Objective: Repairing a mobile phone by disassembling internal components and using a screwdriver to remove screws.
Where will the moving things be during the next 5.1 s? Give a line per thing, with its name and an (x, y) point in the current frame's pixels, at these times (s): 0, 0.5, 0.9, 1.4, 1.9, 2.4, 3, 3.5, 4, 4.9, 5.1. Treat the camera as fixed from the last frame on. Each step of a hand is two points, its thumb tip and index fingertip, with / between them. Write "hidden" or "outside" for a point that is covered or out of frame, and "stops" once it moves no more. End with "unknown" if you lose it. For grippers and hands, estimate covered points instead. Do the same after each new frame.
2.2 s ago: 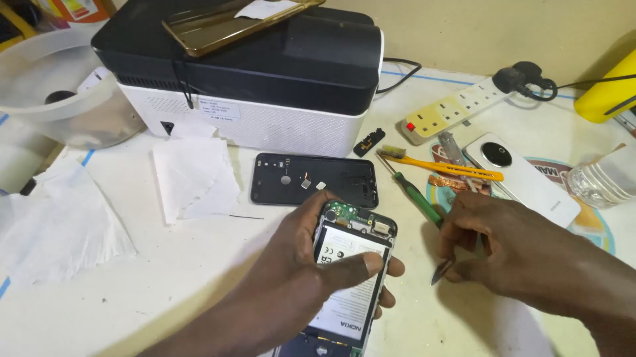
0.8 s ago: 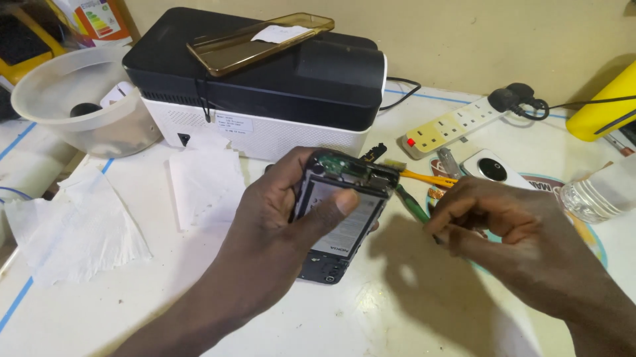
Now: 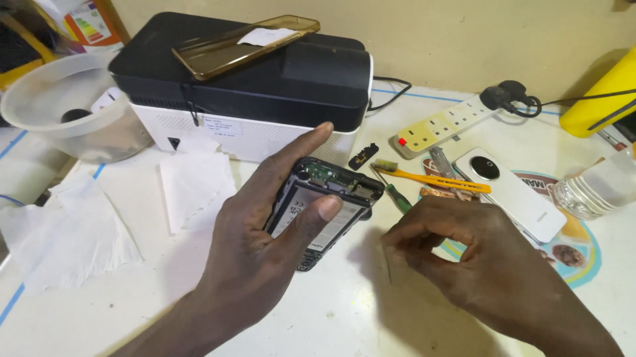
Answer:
opened Nokia phone: (320, 213) (306, 206) (301, 202) (340, 236) (365, 253) (372, 261) (354, 252) (360, 265) (365, 273) (364, 239) (373, 238)
metal scalpel blade: (387, 262) (373, 268) (382, 265) (398, 259) (423, 251) (428, 250) (416, 237) (406, 235) (426, 231) (441, 277) (457, 278)
left hand: (329, 200)/(322, 131) (311, 184)/(308, 136) (301, 170)/(295, 125) (336, 239)/(346, 200) (358, 260)/(355, 222) (362, 273)/(370, 214) (360, 246)/(368, 190) (360, 247)/(377, 192) (366, 258)/(384, 198) (334, 242)/(342, 234) (345, 255)/(354, 236)
right hand: (399, 249)/(386, 256) (382, 270)/(384, 282) (394, 289)/(378, 281) (453, 231)/(474, 177) (442, 269)/(468, 245) (423, 266)/(449, 248) (424, 246)/(460, 245) (437, 238)/(454, 228) (433, 237)/(433, 236) (429, 275)/(469, 266) (443, 265)/(477, 272)

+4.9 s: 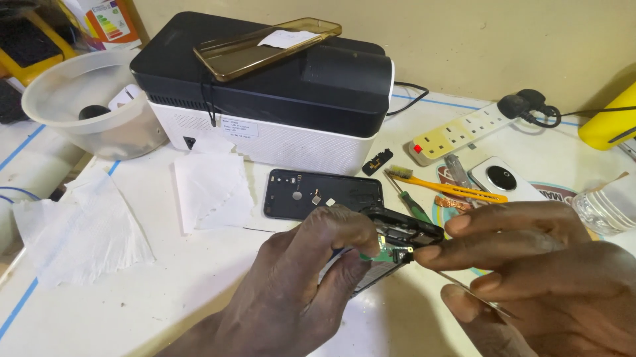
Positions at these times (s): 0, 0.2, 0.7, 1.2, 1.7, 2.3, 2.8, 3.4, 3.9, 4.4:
opened Nokia phone: (388, 248) (399, 247) (403, 250) (340, 250) (316, 235) (295, 215) (288, 214) (291, 216) (288, 216) (288, 206)
metal scalpel blade: (472, 293) (487, 294) (435, 279) (404, 271) stops
green-handled screwdriver: (412, 205) (412, 205) (412, 205) (421, 211) (461, 179) (400, 229) (362, 265) (358, 268) (363, 262) (354, 227)
left hand: (356, 249)/(366, 242) (368, 263)/(379, 245) (375, 266)/(382, 252) (343, 189)/(330, 165) (329, 195)/(350, 169) (310, 176)/(323, 169) (306, 166)/(318, 173) (310, 167)/(319, 172) (315, 169)/(303, 160) (302, 162)/(297, 158)
right hand: (454, 288)/(499, 281) (467, 278)/(506, 288) (474, 206)/(513, 157) (416, 228)/(431, 221) (468, 184)/(457, 176) (401, 237)/(404, 210) (367, 265)/(362, 244) (359, 275)/(352, 258) (369, 256)/(351, 254) (360, 230)/(349, 216)

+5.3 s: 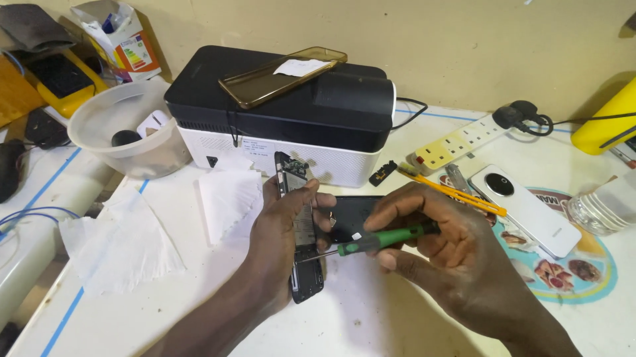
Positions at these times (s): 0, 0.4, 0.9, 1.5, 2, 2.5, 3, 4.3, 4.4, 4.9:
opened Nokia phone: (300, 226) (299, 226) (297, 223) (307, 230) (309, 231) (305, 223) (246, 158) (306, 194) (307, 195) (309, 200)
green-handled screwdriver: (376, 241) (373, 252) (425, 209) (422, 208) (486, 180) (479, 182) (502, 175) (402, 248) (399, 247) (387, 240)
black phone back cover: (350, 217) (350, 217) (350, 217) (350, 217) (369, 220) (363, 215) stops
left hand: (311, 188)/(305, 184) (312, 186)/(301, 184) (316, 197)/(328, 185) (321, 186)/(336, 185) (318, 182)/(337, 188) (287, 173)/(334, 181) (215, 105)/(282, 110) (277, 149)/(343, 155) (277, 150)/(343, 156) (288, 157)/(336, 158)
right hand: (378, 253)/(374, 227) (376, 232)/(370, 246) (422, 220)/(424, 200) (420, 215)/(420, 200) (482, 182)/(487, 174) (469, 186)/(487, 174) (494, 175)/(505, 165) (399, 241)/(401, 235) (393, 244)/(395, 237) (379, 252)/(373, 230)

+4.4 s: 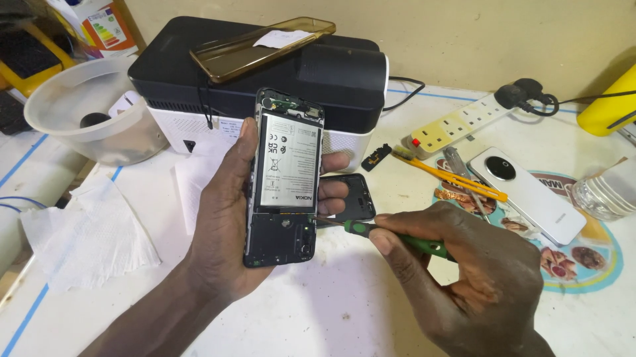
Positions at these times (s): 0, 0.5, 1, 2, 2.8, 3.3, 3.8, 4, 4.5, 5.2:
opened Nokia phone: (285, 178) (288, 185) (291, 190) (290, 195) (297, 208) (305, 211) (306, 203) (304, 203) (303, 202) (294, 199)
green-handled screwdriver: (388, 236) (375, 228) (379, 221) (405, 202) (447, 170) (423, 185) (369, 267) (363, 275) (362, 275) (345, 280)
left hand: (246, 126)/(326, 134) (260, 135)/(319, 137) (267, 142)/(322, 148) (266, 150)/(311, 149) (266, 155)/(328, 173) (281, 163)/(333, 170) (280, 156)/(339, 166) (277, 155)/(338, 166) (277, 155)/(333, 163) (269, 154)/(314, 154)
right hand: (380, 232)/(383, 225) (365, 242)/(359, 217) (384, 223)/(375, 217) (402, 209)/(408, 192) (442, 175)/(437, 161) (426, 182)/(439, 193) (358, 271)/(361, 254) (346, 281)/(354, 265) (347, 280)/(352, 264) (360, 279)/(337, 293)

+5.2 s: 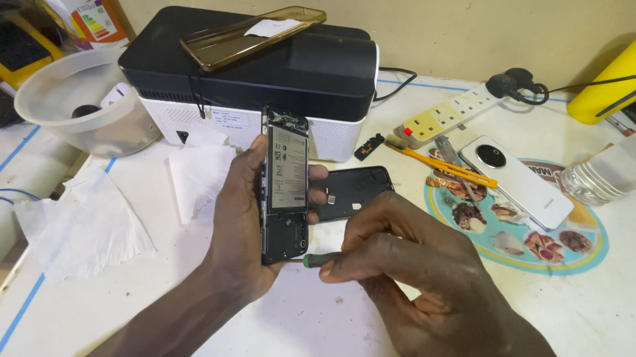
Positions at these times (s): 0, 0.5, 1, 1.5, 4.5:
green-handled screwdriver: (333, 260) (349, 250) (354, 243) (358, 243) hidden
right hand: (348, 259)/(325, 272) (329, 279)/(328, 226) (349, 253)/(340, 238) (339, 260)/(347, 228) unknown

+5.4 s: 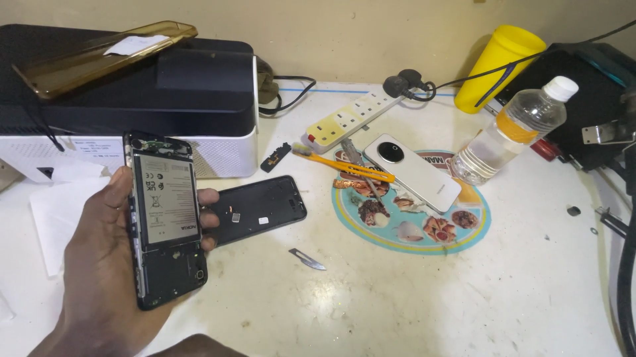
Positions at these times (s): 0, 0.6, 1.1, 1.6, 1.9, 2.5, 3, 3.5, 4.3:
opened Nokia phone: (166, 219) (166, 219) (168, 221) (164, 216) (167, 202) (166, 204) (169, 205) (169, 202) (119, 201)
green-handled screwdriver: hidden hidden hidden (206, 326) (303, 197) (228, 282) (231, 282) (229, 277) (238, 245)
left hand: (121, 170)/(187, 164) (124, 170)/(184, 162) (125, 171)/(192, 168) (118, 168)/(191, 165) (111, 158)/(202, 150) (110, 157)/(207, 152) (112, 158)/(208, 156) (112, 158)/(200, 150) (63, 181)/(148, 158)

